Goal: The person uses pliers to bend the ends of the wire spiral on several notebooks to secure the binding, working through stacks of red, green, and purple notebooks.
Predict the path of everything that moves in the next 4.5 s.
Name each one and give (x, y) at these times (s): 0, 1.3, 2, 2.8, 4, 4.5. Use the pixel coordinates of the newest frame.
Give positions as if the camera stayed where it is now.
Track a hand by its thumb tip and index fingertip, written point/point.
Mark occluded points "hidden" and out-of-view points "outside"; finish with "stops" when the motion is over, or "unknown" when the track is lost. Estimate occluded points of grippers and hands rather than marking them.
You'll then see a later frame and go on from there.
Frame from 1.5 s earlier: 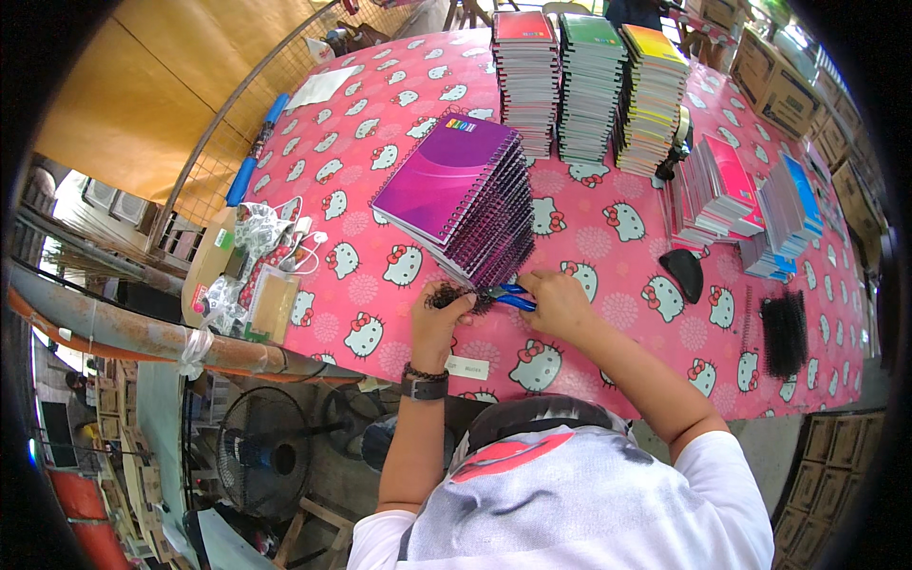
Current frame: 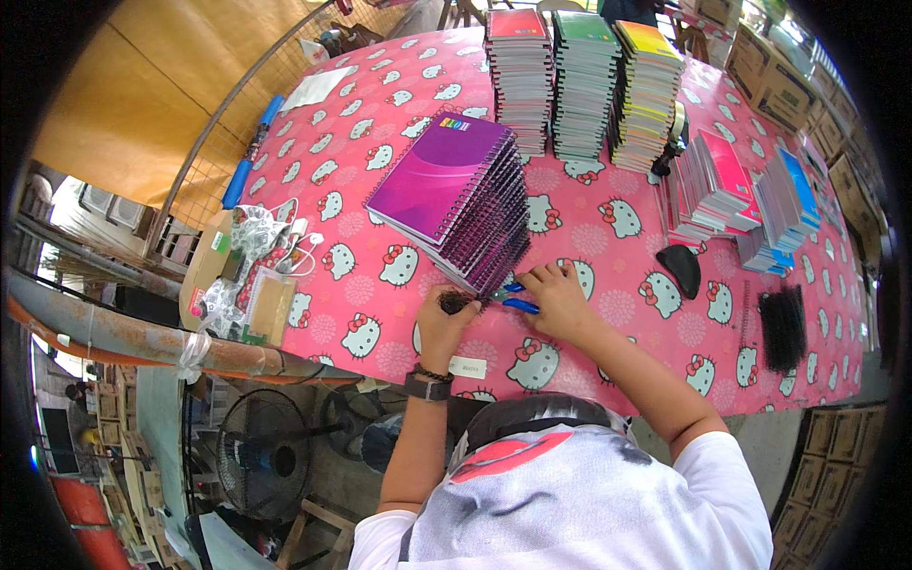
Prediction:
blue-handled pliers: (512, 296) (511, 305) (517, 301) (513, 302) (538, 299) (566, 283)
bunch of black wire offcuts: (455, 302) (456, 303) (450, 307) (463, 312) (449, 315) (413, 313)
left hand: (475, 304)/(459, 294) (474, 309)/(459, 299) (468, 311)/(455, 299) (477, 310)/(469, 304) (458, 316)/(444, 305) (408, 296)/(411, 293)
right hand: (529, 308)/(522, 280) (524, 320)/(524, 298) (534, 313)/(532, 295) (532, 309)/(531, 293) (548, 309)/(546, 289) (558, 298)/(562, 277)

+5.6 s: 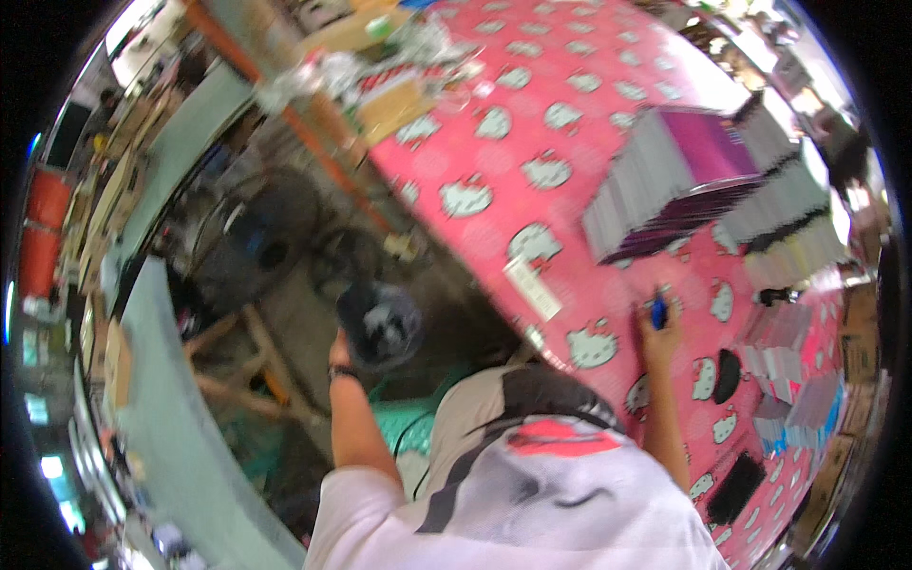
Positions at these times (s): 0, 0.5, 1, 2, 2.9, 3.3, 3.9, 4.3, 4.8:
blue-handled pliers: (658, 309) (626, 298) (620, 295) (618, 295) (616, 294) (621, 289) (636, 249) (639, 250) (645, 259)
stack of purple spiral notebooks: (670, 180) (670, 180) (670, 180) (654, 164) (657, 165) (652, 163) (645, 164) (650, 162) (660, 167)
left hand: (312, 341)/(321, 348) (384, 238)/(379, 233) (560, 278)/(537, 201) (573, 262)/(559, 191) (570, 263)/(552, 189) (567, 263)/(550, 188) (555, 271)/(537, 216) (550, 261)/(533, 210) (552, 242)/(546, 195)
right hand: (629, 298)/(642, 281) (618, 304)/(633, 291) (609, 304)/(624, 289) (610, 308)/(624, 294) (609, 305)/(621, 291) (616, 295)/(629, 284) (635, 237)/(630, 229) (637, 240)/(629, 233) (645, 248)/(636, 243)

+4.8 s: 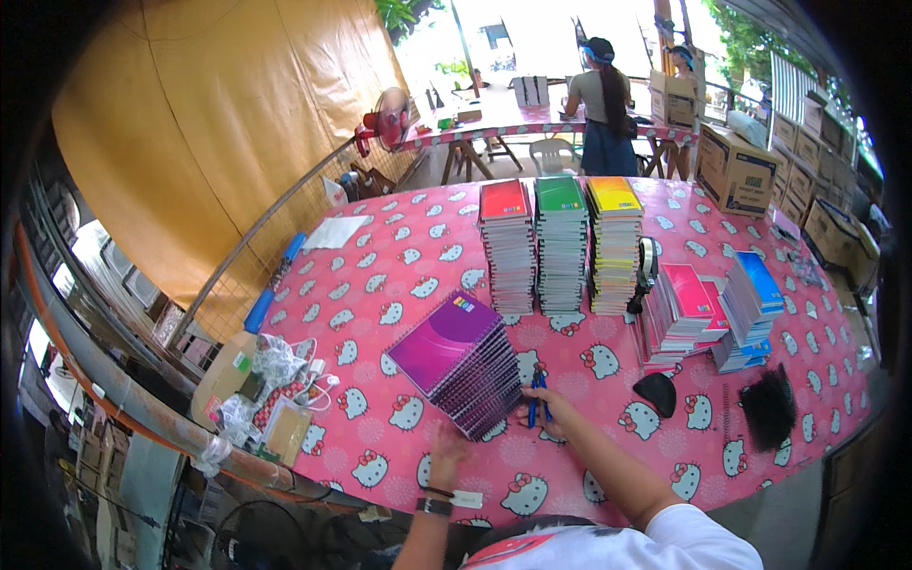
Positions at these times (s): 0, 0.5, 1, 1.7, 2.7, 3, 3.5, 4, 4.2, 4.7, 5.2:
blue-handled pliers: (537, 396) (536, 416) (467, 415) (471, 422) (467, 423) (476, 429) (472, 425) (474, 425) (473, 426) (479, 428) (482, 433)
left hand: (462, 445)/(438, 416) (430, 324)/(399, 274) (464, 371)/(442, 291) (463, 372)/(444, 295) (457, 375)/(445, 293) (460, 377)/(446, 293) (475, 368)/(455, 286) stops
right hand: (529, 391)/(524, 392) (531, 425)/(526, 396) (473, 430)/(466, 392) (478, 435)/(473, 399) (473, 433)/(466, 398) (477, 427)/(463, 414) (476, 433)/(470, 400) (479, 438)/(474, 407) (479, 435)/(471, 405) (482, 440)/(477, 407) (486, 430)/(475, 425)

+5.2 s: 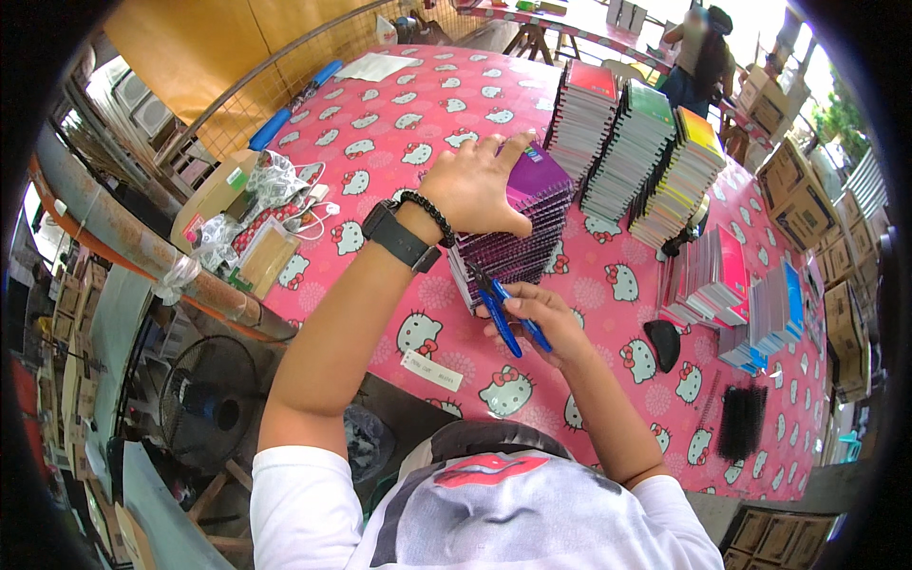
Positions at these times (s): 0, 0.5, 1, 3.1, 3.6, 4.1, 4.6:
right hand: (506, 306)/(491, 296) (499, 317)/(498, 283) (498, 319)/(504, 283) (497, 325)/(496, 296) (491, 323)/(498, 290) (494, 326)/(498, 294) (496, 328)/(499, 300)

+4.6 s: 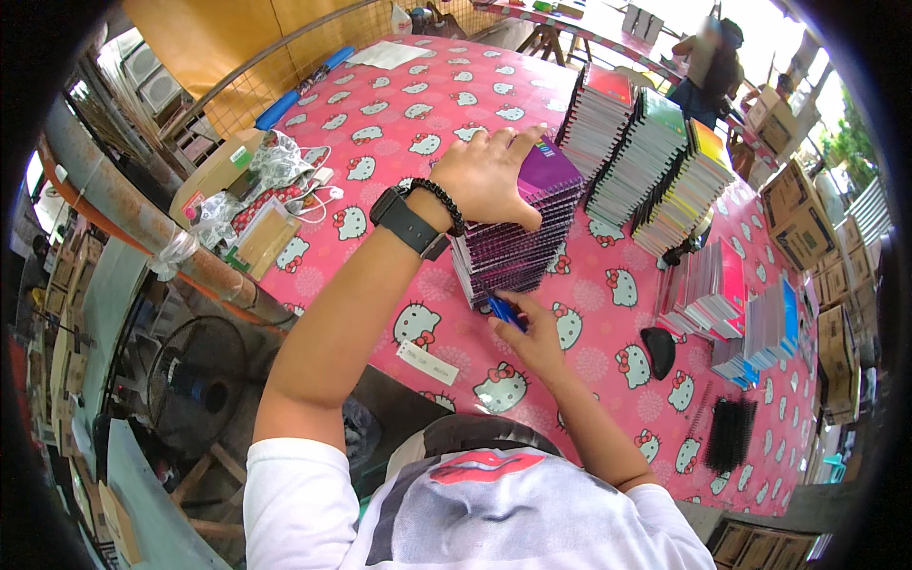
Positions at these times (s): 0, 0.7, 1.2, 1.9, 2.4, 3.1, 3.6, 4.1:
blue-handled pliers: (502, 311) (493, 311) (494, 318) (494, 317) (495, 322) (494, 323) (501, 326) (498, 332)
right hand: (494, 323)/(499, 294) (493, 325)/(496, 292) (492, 330)/(499, 298) (494, 329)/(497, 299) (494, 336)/(499, 305) (493, 334)/(498, 307) (493, 338)/(497, 314) (494, 332)/(491, 315)

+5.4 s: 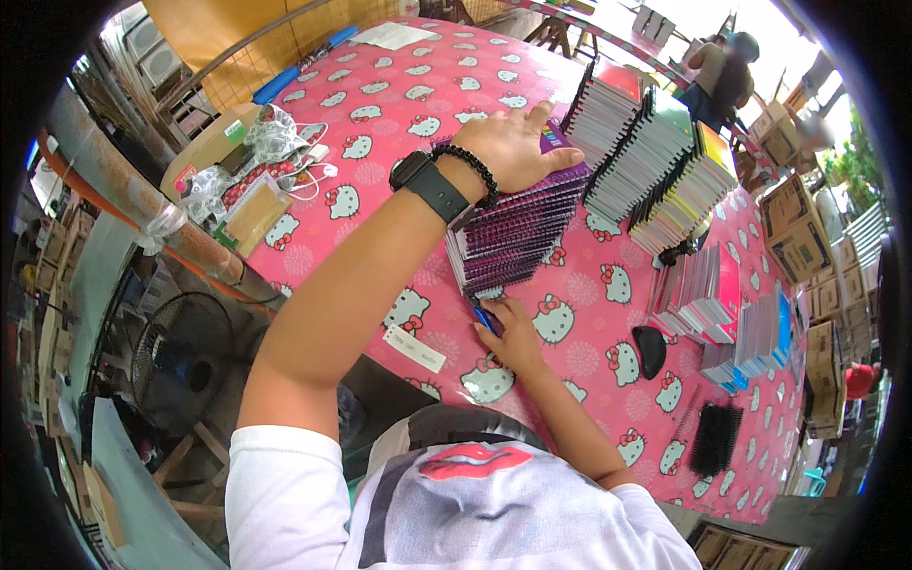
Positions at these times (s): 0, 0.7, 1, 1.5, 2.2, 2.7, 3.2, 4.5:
blue-handled pliers: (483, 315) (479, 318) (492, 323) (485, 318) (486, 317) (497, 324) (483, 312) (531, 294)
stack of purple spiral notebooks: (516, 208) (513, 208) (511, 206) (515, 208) (515, 207) (513, 211) (518, 212) (461, 210)
left hand: (580, 161)/(541, 99) (579, 161)/(538, 99) (576, 158)/(537, 99) (580, 159)/(541, 99) (583, 159)/(538, 101) (583, 158)/(537, 102) (587, 158)/(538, 100) (438, 269)/(445, 252)
right hand: (481, 326)/(486, 300) (478, 329)/(484, 302) (488, 316)/(479, 308) (482, 331)/(486, 302) (483, 330)/(489, 303) (486, 312)/(480, 312) (480, 322)/(484, 309) (540, 274)/(530, 271)

